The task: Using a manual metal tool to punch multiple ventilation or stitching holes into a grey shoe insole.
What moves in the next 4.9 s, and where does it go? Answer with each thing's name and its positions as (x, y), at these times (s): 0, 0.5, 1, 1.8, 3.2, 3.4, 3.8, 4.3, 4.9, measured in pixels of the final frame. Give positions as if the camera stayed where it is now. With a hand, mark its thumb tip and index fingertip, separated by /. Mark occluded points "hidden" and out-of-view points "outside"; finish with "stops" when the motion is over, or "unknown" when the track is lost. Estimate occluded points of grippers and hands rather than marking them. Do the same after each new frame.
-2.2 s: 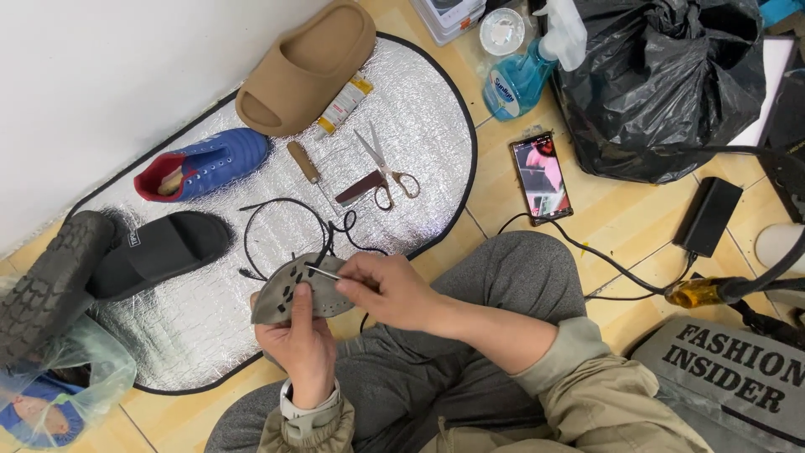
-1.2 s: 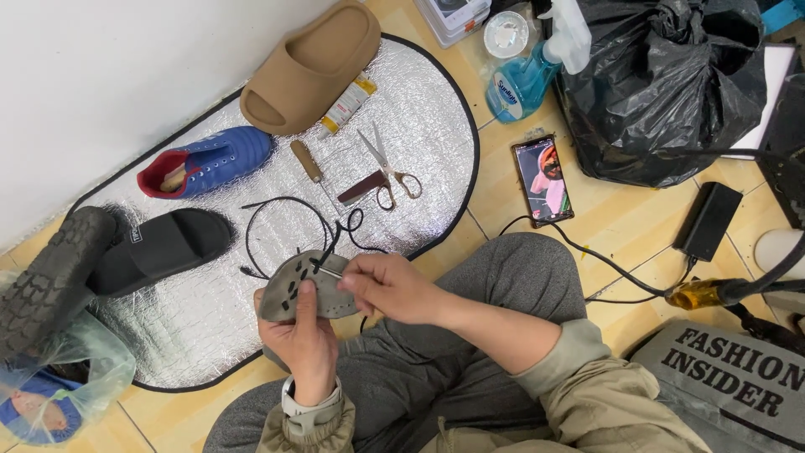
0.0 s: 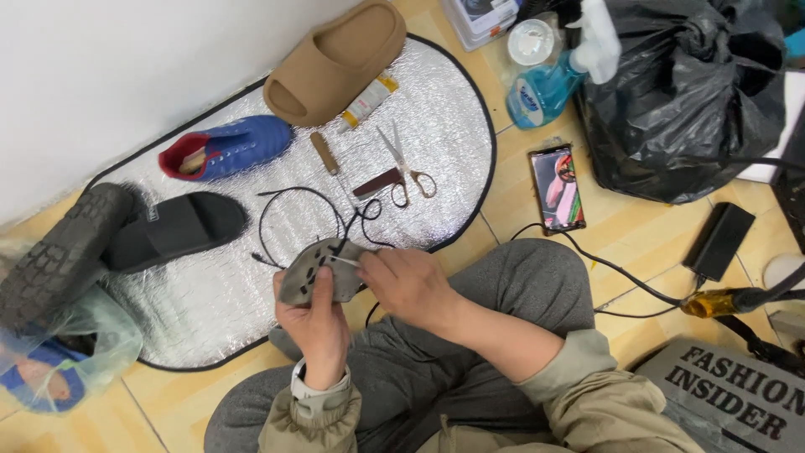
grey insole with black lace: (321, 272) (326, 279) (349, 323) (336, 325) (290, 266) (309, 269) stops
long metal tweezers: (348, 262) (359, 272) (382, 315) hidden (379, 209) (405, 188) (446, 171) (497, 148) (549, 126)
left hand: (322, 269)/(311, 277) (321, 270)/(321, 280) (350, 313)/(344, 326) (319, 316)/(314, 328) (275, 263)/(267, 274) (283, 270)/(271, 265) (281, 268)/(269, 258) stops
right hand: (362, 263)/(364, 257) (362, 280)/(365, 267) (401, 315)/(392, 329) (593, 195)/(585, 199) (385, 217)/(381, 211) (410, 207)/(400, 197) (554, 160)/(556, 154) (439, 180)/(437, 178) (542, 156)/(563, 131)

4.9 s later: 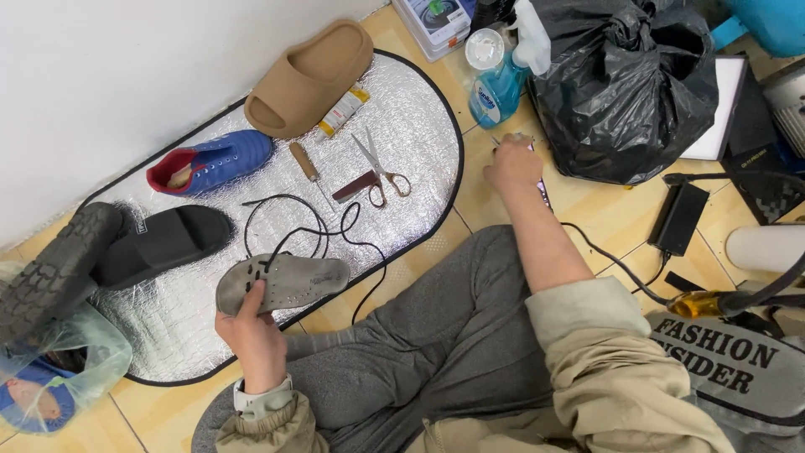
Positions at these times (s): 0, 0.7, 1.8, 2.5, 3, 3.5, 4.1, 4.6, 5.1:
grey insole with black lace: (282, 282) (282, 281) (285, 282) (284, 280) (292, 262) (299, 257) (301, 262) (298, 267) (292, 272)
long metal tweezers: (497, 142) hidden hidden (438, 187) (310, 231) (320, 250) (314, 250) (314, 254) (313, 258)
left hand: (255, 287)/(245, 280) (257, 287)/(245, 280) (262, 288)/(247, 276) (269, 279)/(256, 277) (278, 264)/(267, 271) (289, 263)/(283, 259) (302, 263)/(299, 254) (298, 267)/(298, 261) (295, 270)/(298, 265)
right hand: (495, 169)/(510, 145) (499, 163)/(533, 146) (495, 170)/(528, 146) (441, 199)/(443, 181) (330, 235)/(307, 220) (334, 257)/(324, 244) (326, 248)/(319, 240) (328, 250)/(322, 251) (327, 259)/(315, 250)

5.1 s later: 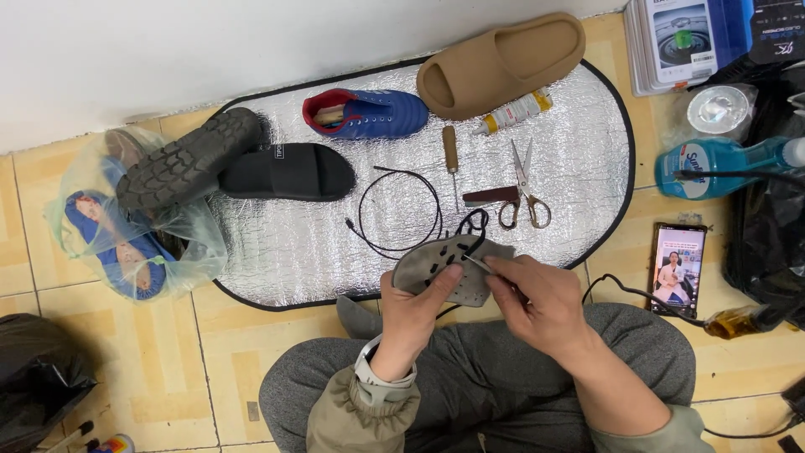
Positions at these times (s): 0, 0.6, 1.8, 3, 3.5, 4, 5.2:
grey insole with black lace: (450, 267) (451, 270) (441, 274) (438, 277) stops
right hand: (493, 272)/(486, 258) (491, 271)/(489, 259) (491, 271)/(482, 263) (491, 279)/(480, 277) (487, 276)/(478, 274) stops

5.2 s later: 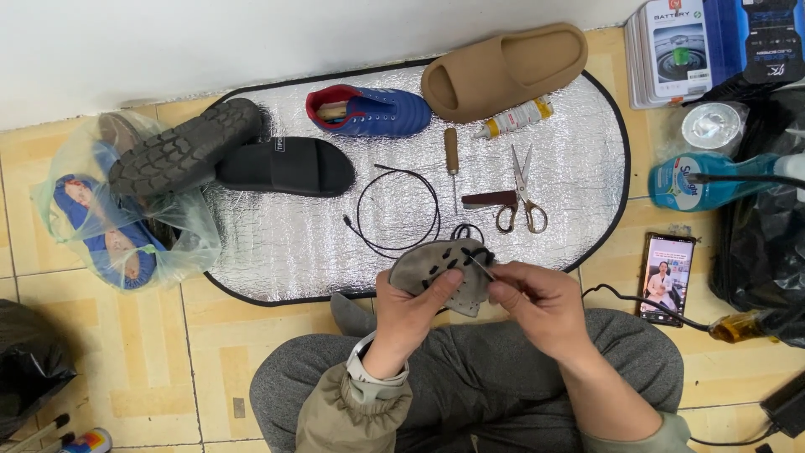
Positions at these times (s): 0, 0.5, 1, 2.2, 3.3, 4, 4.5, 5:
grey insole with black lace: (441, 274) (441, 275) (443, 272) (460, 270) (466, 268) (460, 275) (467, 277) (468, 277)
long metal tweezers: (485, 271) (486, 274) (487, 272) (486, 271) (521, 262) (557, 290) (569, 315) (566, 317)
left hand: (455, 273)/(456, 266) (458, 277)/(458, 268) (467, 281)/(463, 264) (454, 272)/(458, 283) (451, 266)/(454, 262) (459, 278)/(460, 266) (467, 288)/(467, 278) (469, 288)/(470, 279)
right hand: (493, 283)/(486, 270) (503, 286)/(490, 283) (504, 282)/(487, 283) (500, 277)/(490, 269) (541, 281)/(527, 260) (521, 291)/(509, 276) (522, 302)/(517, 287) (512, 299)/(509, 287)

